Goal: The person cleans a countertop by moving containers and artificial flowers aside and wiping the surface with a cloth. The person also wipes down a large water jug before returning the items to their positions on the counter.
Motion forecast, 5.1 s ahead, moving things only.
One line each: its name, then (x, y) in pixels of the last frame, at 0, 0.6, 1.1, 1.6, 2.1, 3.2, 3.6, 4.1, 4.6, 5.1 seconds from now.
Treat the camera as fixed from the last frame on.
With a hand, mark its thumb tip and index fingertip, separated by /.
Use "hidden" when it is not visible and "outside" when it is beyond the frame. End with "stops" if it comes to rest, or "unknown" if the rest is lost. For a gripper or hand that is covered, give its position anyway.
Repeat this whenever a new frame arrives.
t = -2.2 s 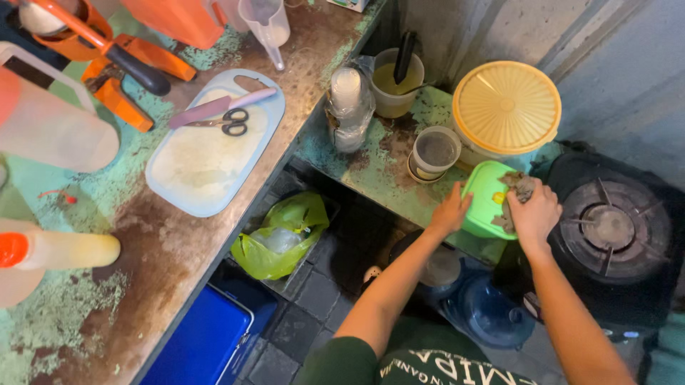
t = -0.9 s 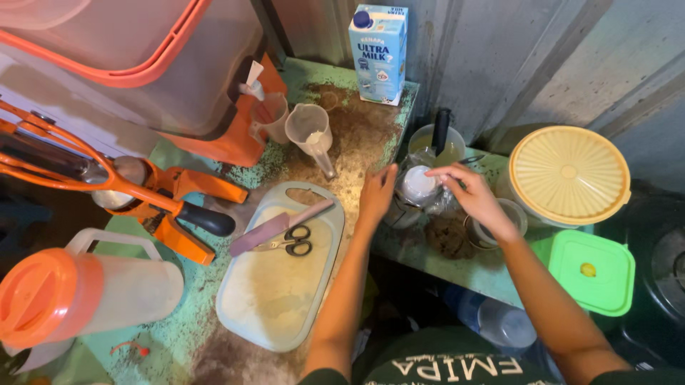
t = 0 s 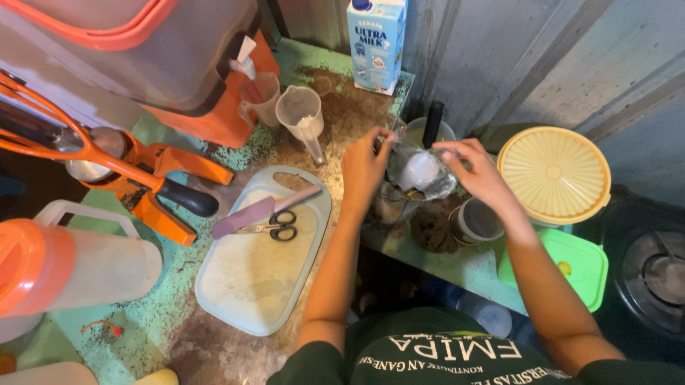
stack of clear cups in plastic sleeve: (415, 180) (410, 177) (419, 177) (421, 181) (419, 189) (427, 177) (400, 184) stops
blue milk carton: (376, 45) (376, 45) (376, 45) (376, 45) (376, 45) (376, 45) (376, 45) (376, 45) (391, 44) (397, 48)
clear measuring cup with long handle: (301, 113) (301, 113) (301, 113) (301, 113) (301, 113) (301, 113) (301, 113) (301, 113) (307, 105) (333, 51)
left hand: (392, 138)/(388, 138) (385, 135)/(384, 132) (430, 196)/(408, 162) (423, 215)/(403, 169) (411, 217)/(392, 177) (387, 215)/(378, 190) (397, 212)/(370, 189) (329, 111)/(317, 89) (315, 109)/(271, 87) (335, 53)/(294, 26)
right hand: (446, 156)/(437, 145) (450, 137)/(447, 116) (418, 200)/(431, 161) (409, 185)/(427, 147) (404, 196)/(427, 163) (424, 183)/(438, 172) (387, 201)/(415, 169) (408, 105)/(441, 42) (372, 39)/outside (371, 31)/outside

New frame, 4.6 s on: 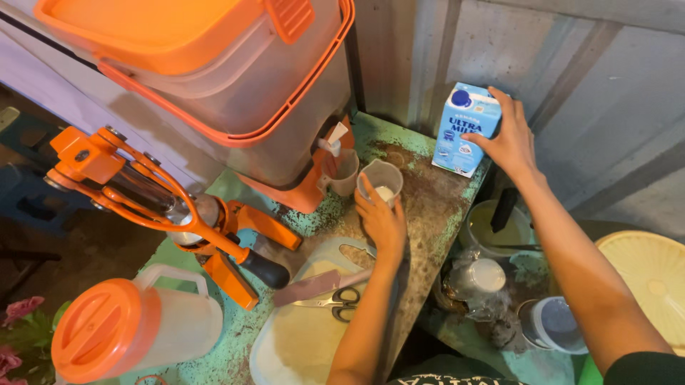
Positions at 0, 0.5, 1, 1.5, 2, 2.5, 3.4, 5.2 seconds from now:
clear measuring cup with long handle: (380, 183) (409, 132) (413, 134) (413, 134) (413, 134) (413, 134) hidden hidden
light blue cutting board: (316, 321) (316, 321) (316, 321) (330, 327) (330, 327) (333, 328) (297, 345) (284, 363)
purple knife: (321, 286) (321, 286) (321, 286) (329, 285) (319, 301) (298, 337) (275, 348) (275, 348)
black-handled scissors: (336, 304) (336, 304) (336, 304) (336, 304) (333, 317) (318, 330) (287, 349) (287, 349)
clear pitcher with orange lid: (137, 326) (137, 326) (137, 326) (137, 326) (137, 326) (137, 326) (137, 326) (239, 341)
left hand: (396, 196)/(359, 175) (420, 144)/(385, 119) (340, 197)/(308, 187) (326, 299)/(302, 281) (334, 331)/(283, 326) (277, 369)/(235, 371) outside outside
right hand: (463, 140)/(494, 89) (466, 135)/(506, 85) (340, 192)/(343, 146) (369, 283)/(351, 252) (354, 306)/(343, 294) (329, 360)/(304, 338) (280, 347)/(264, 326) (300, 239)/(303, 238)

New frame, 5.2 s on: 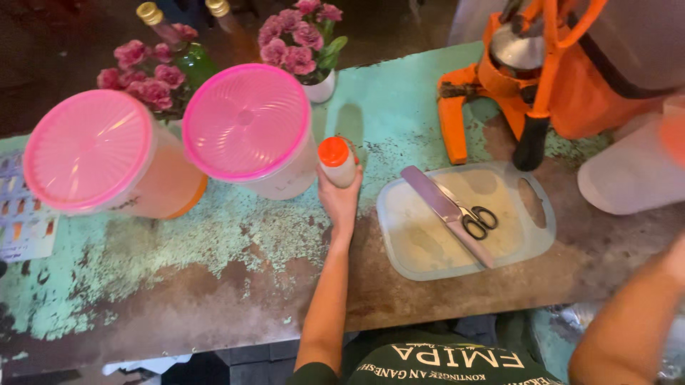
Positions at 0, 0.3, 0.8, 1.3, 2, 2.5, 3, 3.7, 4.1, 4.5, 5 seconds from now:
clear pitcher with orange lid: (640, 166) (665, 151) stops
squeeze bottle with orange cap: (337, 161) (337, 156) (342, 154) (344, 154) (337, 156) (337, 160) (337, 153) (346, 142) stops
left hand: (360, 168)/(325, 157) (356, 167)/(322, 156) (360, 171)/(328, 152) (360, 171)/(331, 150) (361, 172)/(335, 148) (364, 172)/(337, 148) (364, 167)/(337, 145) (374, 245)/(348, 217) (457, 284)/(445, 241) (567, 379)/(591, 374) (579, 384)/(599, 381)
right hand: (614, 146)/(616, 147) (370, 162)/(361, 148) (337, 127)/(333, 117) (316, 134)/(326, 128) (323, 134)/(331, 129) (319, 144)/(327, 134) (315, 137)/(325, 131) (399, 234)/(410, 207) (502, 325)/(496, 312) outside (574, 353)/(614, 344)

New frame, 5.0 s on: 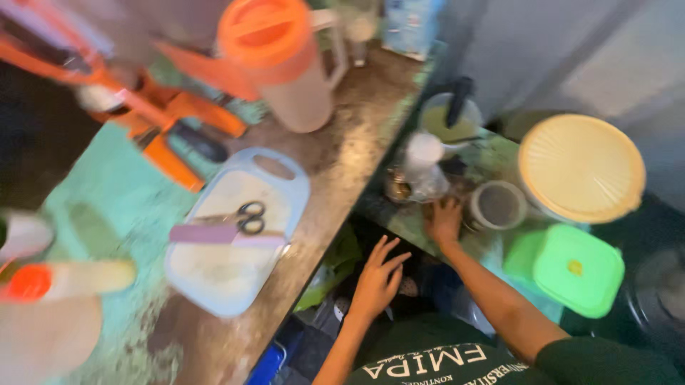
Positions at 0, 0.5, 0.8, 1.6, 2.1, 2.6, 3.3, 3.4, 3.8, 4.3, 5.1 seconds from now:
brown cleaning cloth: (441, 209) (388, 276) (145, 335) outside outside outside (102, 334) (105, 334) (132, 308) (121, 294) (129, 281)
large tub with dark pink lid: (45, 334) (45, 334) (17, 305) (59, 313) (57, 312) (64, 316) (65, 343) (97, 324) (97, 333) (105, 334) (114, 327)
left hand: (395, 267)/(403, 252) outside outside outside outside outside outside outside outside outside (12, 365)/outside
right hand: (425, 222)/(436, 193) (377, 261)/(368, 265) (139, 326)/(138, 322) outside outside outside (90, 324)/(92, 307) (90, 325)/(89, 308) (121, 307)/(122, 301) (127, 308)/(130, 303) (128, 289)/(135, 291)

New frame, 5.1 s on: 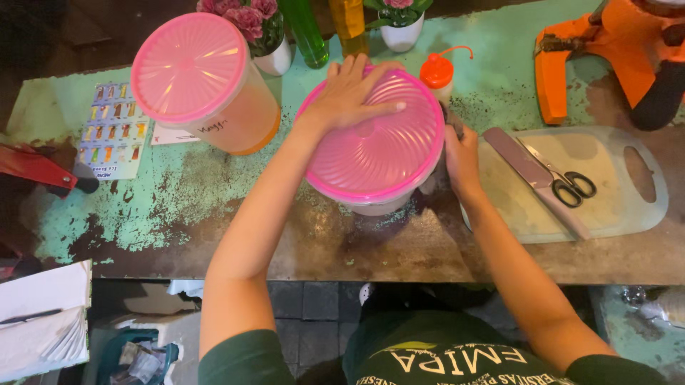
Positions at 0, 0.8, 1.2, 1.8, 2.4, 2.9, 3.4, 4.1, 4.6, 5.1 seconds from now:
brown cleaning cloth: (449, 128) (427, 181) (430, 185) (424, 182) (429, 127) (425, 121) (418, 156) (411, 199) (410, 201) (438, 175)
large tub with dark pink lid: (370, 139) (356, 135) (360, 144) (355, 147) (351, 151) (353, 166) (345, 170) (350, 149) (354, 142) (339, 149)
left hand: (399, 107)/(394, 61) (398, 94)/(364, 52) (368, 99)/(316, 64) (369, 127)/(342, 66) (393, 116)/(379, 82) (401, 141)/(395, 97) (405, 160)/(408, 127) (395, 102)/(382, 71) (323, 109)/(305, 69) (276, 138)/(270, 117)
right hand: (444, 132)/(435, 137) (432, 140)/(426, 142) (432, 153)/(432, 144) (425, 157)/(432, 142) (417, 134)/(410, 126) (413, 123)/(405, 119) (405, 133)/(404, 128) (413, 154)/(415, 158) (409, 183)/(410, 181) (434, 137)/(477, 118)

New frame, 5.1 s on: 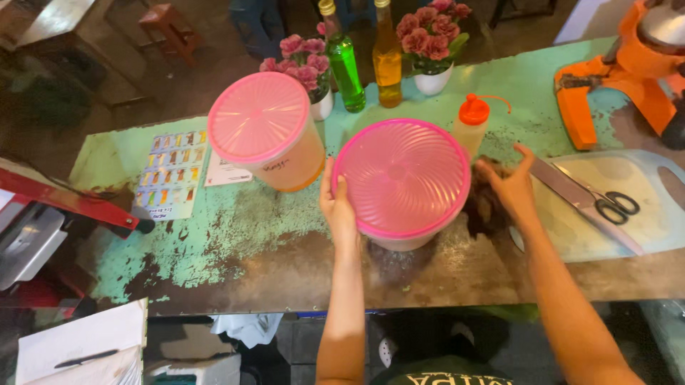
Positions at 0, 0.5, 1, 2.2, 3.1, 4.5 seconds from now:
brown cleaning cloth: (485, 203) (493, 174) (541, 157) (453, 189) (435, 210) (433, 239)
squeeze bottle with orange cap: (470, 126) (499, 109) (571, 90) (566, 104) stops
large tub with dark pink lid: (401, 183) (420, 157) (475, 103) stops
large tub with light pink lid: (267, 129) (267, 129) (267, 129) (371, 188) (364, 196) (371, 196)
left hand: (344, 176)/(335, 159) (360, 155)/(338, 147) (416, 95)/(403, 90) (350, 234)/(352, 200) (356, 186)/(347, 144) (411, 146)/(384, 117)
right hand: (479, 168)/(515, 150) (481, 134)/(503, 114) (542, 114)/(568, 98) (472, 170)/(456, 165) (423, 182)/(420, 167) (438, 201)/(427, 199)

